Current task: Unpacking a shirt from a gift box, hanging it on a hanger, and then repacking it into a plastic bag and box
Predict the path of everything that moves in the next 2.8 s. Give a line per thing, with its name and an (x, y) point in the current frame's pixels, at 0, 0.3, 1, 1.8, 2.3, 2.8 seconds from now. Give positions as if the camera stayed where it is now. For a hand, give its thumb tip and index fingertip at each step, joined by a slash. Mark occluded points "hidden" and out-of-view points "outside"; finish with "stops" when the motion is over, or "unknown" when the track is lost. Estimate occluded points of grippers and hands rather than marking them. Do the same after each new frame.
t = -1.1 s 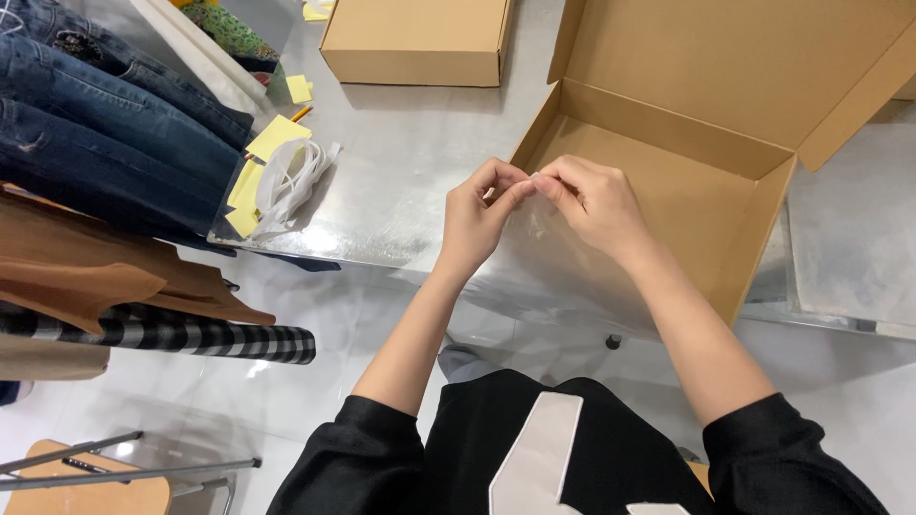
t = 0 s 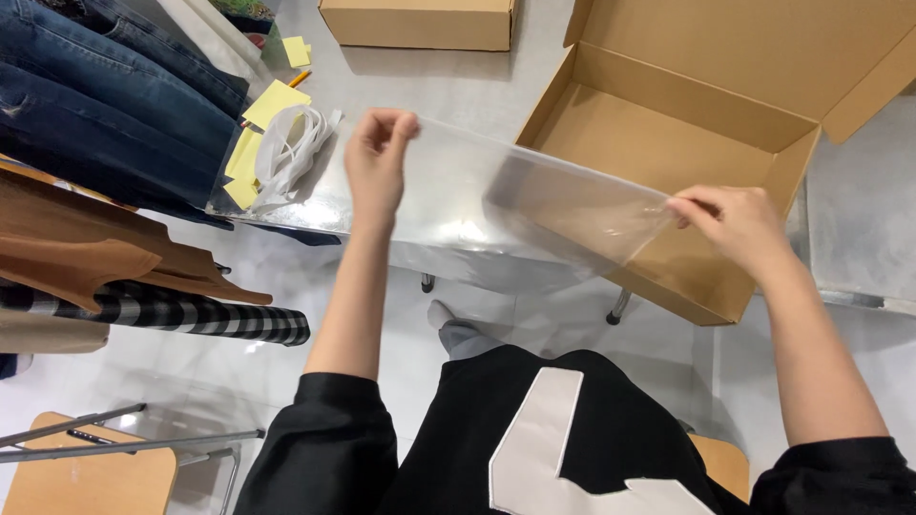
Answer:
clear plastic zip bag: (532, 215) (553, 212) (545, 192) (557, 193) (526, 217) (445, 317)
left hand: (409, 115)/(411, 122) (431, 118)/(434, 123) (407, 157)/(396, 145) (444, 193)/(451, 192) (399, 207)/(407, 210) (222, 308)/(278, 300)
right hand: (674, 197)/(669, 208) (708, 165)/(697, 180) (663, 98)/(655, 113) (666, 230)/(637, 231) (664, 214)/(659, 212) (670, 247)/(650, 241)

